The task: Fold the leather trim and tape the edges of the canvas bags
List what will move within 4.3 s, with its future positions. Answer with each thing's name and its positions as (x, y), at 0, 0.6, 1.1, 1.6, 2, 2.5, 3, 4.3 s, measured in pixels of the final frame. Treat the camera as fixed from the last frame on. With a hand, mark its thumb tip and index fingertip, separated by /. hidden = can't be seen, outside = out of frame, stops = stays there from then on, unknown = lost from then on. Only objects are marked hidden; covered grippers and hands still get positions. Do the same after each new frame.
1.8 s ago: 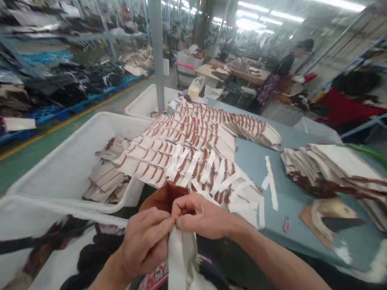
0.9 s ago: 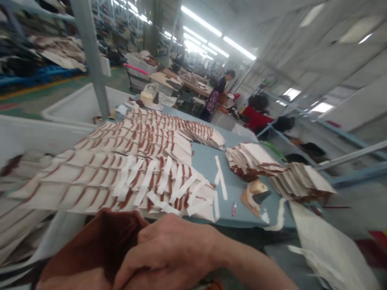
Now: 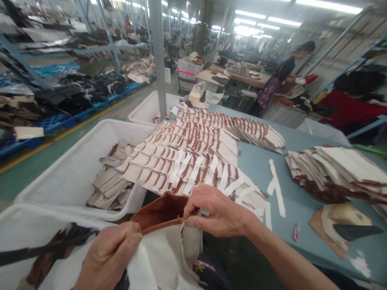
canvas bag with brown leather trim: (166, 246) (197, 244) (188, 259) (178, 271) (184, 283) (187, 278) (190, 267) (186, 245)
right hand: (181, 224)/(186, 222) (183, 218)/(194, 214) (179, 241)/(191, 224) (189, 239)/(186, 236) (194, 246)/(192, 251) (191, 243)/(193, 245) (194, 235)/(196, 236) (183, 212)/(190, 211)

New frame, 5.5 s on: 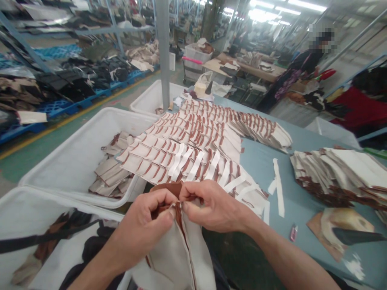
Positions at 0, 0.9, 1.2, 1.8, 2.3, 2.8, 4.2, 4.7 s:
canvas bag with brown leather trim: (178, 243) (186, 246) (188, 249) (176, 251) (190, 245) (189, 257) (173, 252) (171, 244)
right hand: (184, 208)/(189, 210) (184, 212)/(183, 216) (181, 209)/(180, 210) (175, 212)/(176, 219) (178, 219)/(182, 216) (181, 223)/(199, 218) (177, 213)/(185, 224) (179, 207)/(185, 217)

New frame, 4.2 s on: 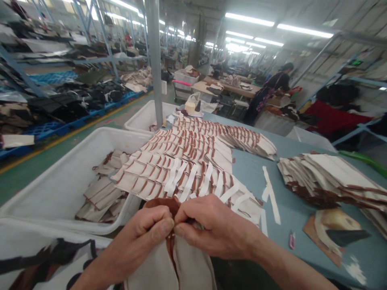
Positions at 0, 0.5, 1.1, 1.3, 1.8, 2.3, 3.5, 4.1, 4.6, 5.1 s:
canvas bag with brown leather trim: (172, 259) (170, 253) (194, 231) (199, 235) (186, 240) (180, 257) (181, 275) outside (196, 264) (202, 263)
left hand: (176, 215)/(157, 240) (176, 224)/(158, 243) (164, 214)/(170, 220) (177, 224)/(183, 221) (173, 219)/(176, 232) (166, 225)/(168, 240) (167, 239)/(172, 253) (178, 254)/(167, 288) (169, 257)/(155, 288) (155, 232)/(162, 239)
right hand: (175, 224)/(182, 234) (176, 217)/(182, 227) (196, 216)/(202, 217) (188, 215)/(196, 217) (179, 224)/(188, 224) (182, 230)/(186, 230) (184, 239)/(189, 245) (180, 270)/(196, 255) (207, 217)/(221, 228) (215, 260)/(222, 239)

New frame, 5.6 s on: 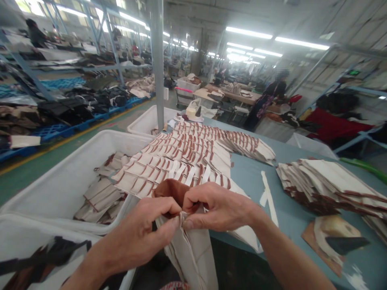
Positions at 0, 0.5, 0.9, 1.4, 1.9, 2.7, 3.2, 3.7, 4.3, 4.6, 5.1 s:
canvas bag with brown leather trim: (189, 240) (181, 244) (181, 243) (185, 239) (181, 234) (186, 229) (174, 226) (177, 237) (168, 243) (162, 254) (176, 253)
left hand: (176, 215)/(178, 231) (169, 222)/(170, 242) (169, 216)/(169, 239) (170, 220)/(169, 238) (166, 207)/(170, 219) (166, 229)/(178, 206) (174, 198)/(172, 225) (173, 204)/(158, 225) (163, 222)/(149, 243) (150, 223)/(149, 247) (161, 221)/(163, 230)
right hand: (181, 231)/(191, 221) (170, 240)/(185, 227) (173, 226)/(182, 224) (176, 223)/(179, 223) (179, 216)/(184, 216) (174, 207)/(189, 212) (180, 206)/(189, 212) (170, 213)/(182, 222) (169, 217)/(170, 228) (162, 219)/(166, 225) (162, 224)/(168, 226)

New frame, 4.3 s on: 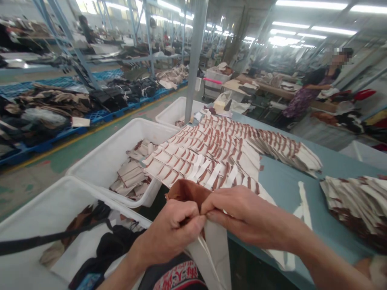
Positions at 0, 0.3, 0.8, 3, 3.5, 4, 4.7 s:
canvas bag with brown leather trim: (206, 238) (199, 247) (207, 247) (179, 211) (193, 224) (176, 222) (182, 210)
white fabric strap: (194, 168) (194, 168) (194, 168) (198, 173) (202, 215) (192, 217) (200, 209)
left hand: (201, 216)/(187, 232) (187, 213)/(184, 235) (192, 212)/(192, 220) (176, 189)/(175, 209) (191, 194)/(191, 214) (181, 203)/(181, 221) (189, 201)/(190, 203)
right hand: (206, 212)/(206, 222) (199, 212)/(201, 218) (194, 216)/(198, 218) (194, 165)/(198, 171) (202, 209)/(205, 217) (189, 208)/(192, 218) (190, 196)/(196, 206)

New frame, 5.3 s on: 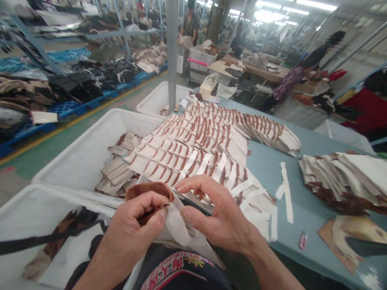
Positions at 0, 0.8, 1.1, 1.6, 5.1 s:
canvas bag with brown leather trim: (169, 219) (176, 240) (182, 244) (182, 248) (164, 198)
white fabric strap: (180, 226) (185, 253) (190, 256) (192, 270) (171, 209)
left hand: (168, 210)/(170, 217) (168, 228)/(175, 236) (168, 223)/(169, 236) (165, 235)/(168, 252) unknown
right hand: (181, 206)/(178, 196) (178, 215)/(177, 223) (180, 212)/(178, 215) (175, 236)/(181, 234) (167, 192)/(163, 198)

